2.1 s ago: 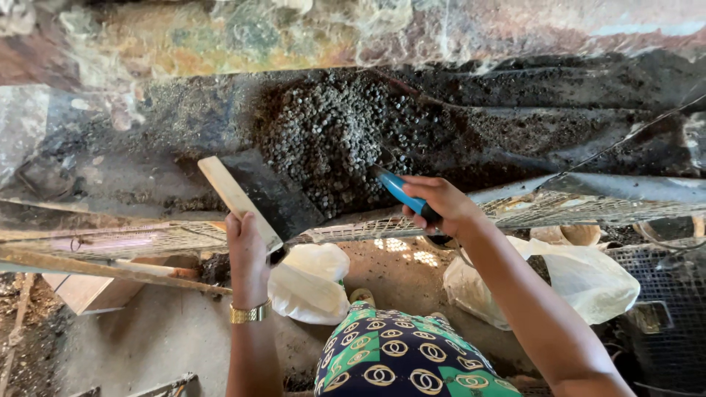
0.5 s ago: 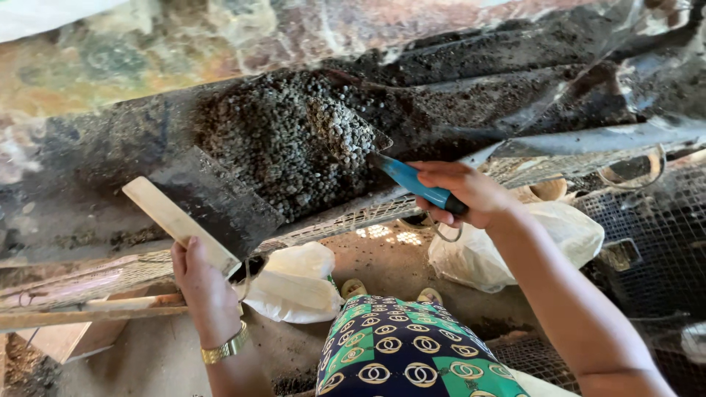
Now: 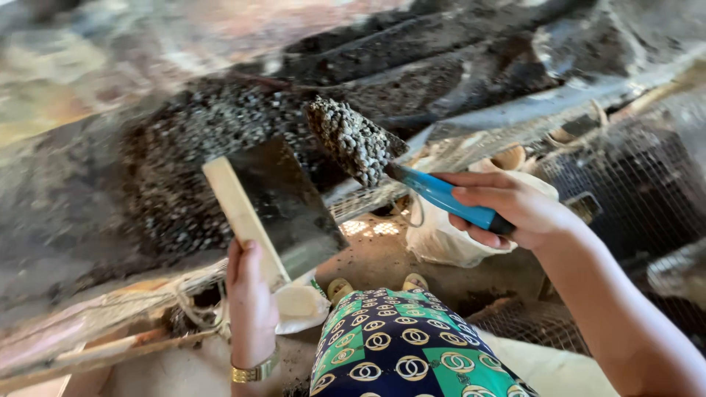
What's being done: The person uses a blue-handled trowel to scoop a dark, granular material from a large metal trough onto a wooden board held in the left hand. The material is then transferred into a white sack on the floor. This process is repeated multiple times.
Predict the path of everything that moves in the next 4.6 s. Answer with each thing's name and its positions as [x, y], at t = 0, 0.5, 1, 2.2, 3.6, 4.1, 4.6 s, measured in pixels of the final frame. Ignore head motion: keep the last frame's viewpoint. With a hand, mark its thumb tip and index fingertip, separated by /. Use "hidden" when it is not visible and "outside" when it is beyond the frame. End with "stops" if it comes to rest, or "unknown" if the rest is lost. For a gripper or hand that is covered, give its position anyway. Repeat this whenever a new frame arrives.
blue-handled metal trowel: [392, 171] [563, 216] [568, 223] [530, 203] [344, 146] [347, 133] [123, 276]
wide metal scraper with wooden handle: [276, 215] [430, 231] [489, 229] [392, 233] [26, 185] outside outside
left hand: [251, 245]/[254, 232] [389, 275]/[396, 241] [451, 253]/[461, 230] [348, 254]/[348, 237] [49, 204]/[33, 207] outside outside
right hand: [460, 195]/[429, 179] [640, 265]/[597, 235] [590, 259]/[582, 240] [572, 237]/[555, 209] [377, 183]/[374, 145] [376, 137]/[375, 154] [196, 274]/[150, 270]

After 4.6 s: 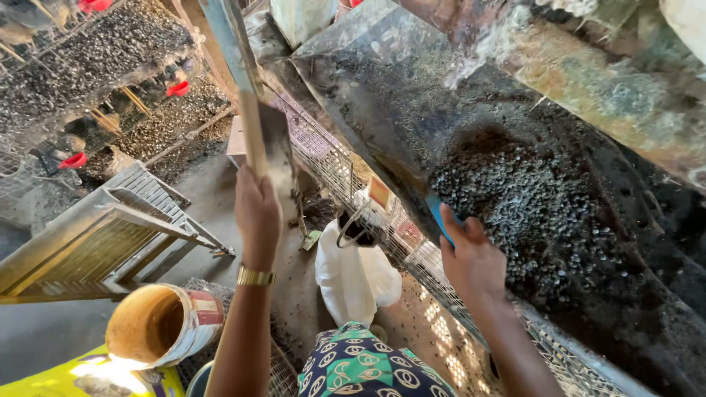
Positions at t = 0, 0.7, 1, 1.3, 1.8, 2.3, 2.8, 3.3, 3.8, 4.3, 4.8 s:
blue-handled metal trowel: [426, 192] [420, 189] [411, 186] [405, 160] [441, 156] [513, 164] [581, 172] [582, 185] [618, 245] [620, 291] [627, 295]
wide metal scraper with wooden handle: [269, 149] [298, 181] [302, 183] [299, 181] [326, 169] [365, 160] [413, 140] [428, 120] [446, 123] [449, 125] [459, 126]
left hand: [266, 181]/[253, 169] [290, 203]/[278, 190] [294, 204]/[282, 190] [297, 208]/[283, 194] [312, 194]/[308, 191] [348, 184]/[347, 179] [398, 158]/[389, 139] [417, 133]/[412, 121] [434, 137]/[428, 126] [438, 137]/[431, 126] [443, 141]/[440, 130]
right hand: [443, 242]/[440, 209] [445, 237]/[434, 204] [432, 230]/[428, 194] [423, 207]/[425, 171] [457, 196]/[466, 167] [616, 173]/[611, 151] [599, 210]/[607, 177] [589, 235]/[604, 201] [602, 293]/[635, 267] [597, 339]/[633, 324] [596, 338]/[632, 323]

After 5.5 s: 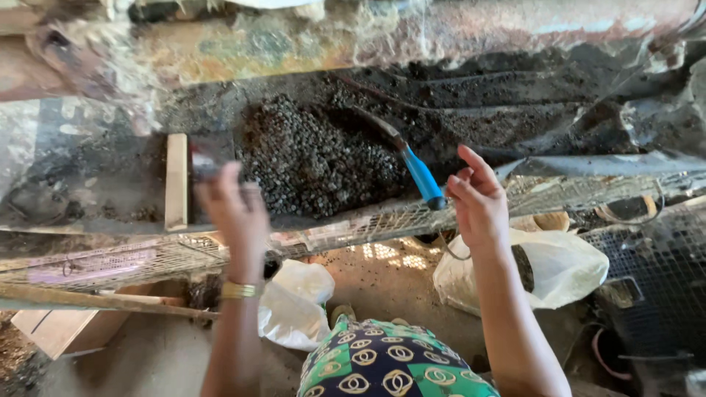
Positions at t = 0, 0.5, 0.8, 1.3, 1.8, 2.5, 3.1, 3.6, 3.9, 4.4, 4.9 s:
blue-handled metal trowel: [399, 144] [399, 144] [399, 144] [399, 144] [399, 144] [399, 144] [409, 131] [389, 120] [360, 125] [378, 163] [366, 171]
wide metal scraper with wooden handle: [201, 180] [201, 180] [201, 180] [201, 180] [201, 180] [201, 180] [202, 186] [213, 185] [217, 179] [233, 184] [237, 186]
left hand: [249, 188]/[236, 168] [430, 230]/[439, 212] [553, 285]/[548, 235] [469, 245]/[481, 240] [422, 257]/[428, 252] [220, 239]/[219, 239] [174, 206]/[162, 212] [199, 206]/[195, 213] [215, 200]/[206, 199] [231, 212]/[215, 200] [233, 212]/[217, 200]
right hand: [449, 184]/[462, 153] [525, 224]/[499, 207] [603, 260]/[547, 223] [506, 280]/[520, 260] [492, 258]/[497, 238] [413, 194]/[427, 163] [428, 166]/[432, 144] [410, 149]/[409, 127] [385, 149]/[384, 127] [407, 190]/[396, 161] [390, 207]/[380, 178]

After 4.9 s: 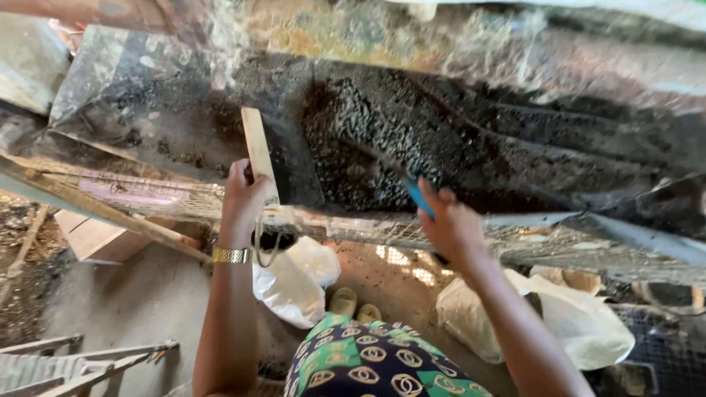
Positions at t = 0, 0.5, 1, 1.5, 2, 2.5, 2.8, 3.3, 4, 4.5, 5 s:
blue-handled metal trowel: [405, 176] [397, 184] [424, 190] [458, 165] [406, 174] [415, 176] [394, 188] [390, 186] [409, 194] [399, 208] [401, 166]
wide metal scraper with wooden handle: [279, 157] [273, 162] [281, 167] [285, 172] [284, 171] [280, 168] [282, 170] [280, 173] [281, 168] [279, 169] [300, 129]
left hand: [268, 181]/[256, 164] [261, 183]/[251, 166] [271, 188]/[256, 173] [279, 192]/[259, 176] [286, 192]/[259, 173] [281, 193]/[257, 173] [280, 194]/[256, 174] [277, 196]/[255, 176] [277, 192]/[256, 172] [277, 189]/[256, 168] [317, 159]/[297, 134]
right hand: [419, 219]/[418, 188] [421, 230]/[416, 196] [446, 227]/[448, 195] [474, 192]/[478, 177] [422, 220]/[419, 185] [433, 219]/[428, 184] [415, 240]/[407, 205] [412, 233]/[404, 201] [430, 238]/[421, 201] [424, 251]/[414, 220] [418, 206]/[415, 175]

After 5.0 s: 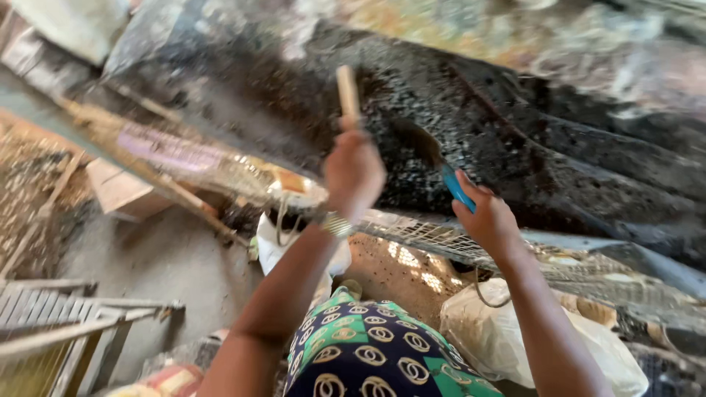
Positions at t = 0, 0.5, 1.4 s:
blue-handled metal trowel: [441, 165] [452, 176] [468, 175]
wide metal scraper with wooden handle: [350, 114] [365, 111] [333, 139]
left hand: [362, 147]/[345, 118] [379, 151]/[365, 121] [323, 159]/[304, 134]
right hand: [456, 208]/[456, 177] [468, 215]/[469, 182] [477, 206]/[474, 191]

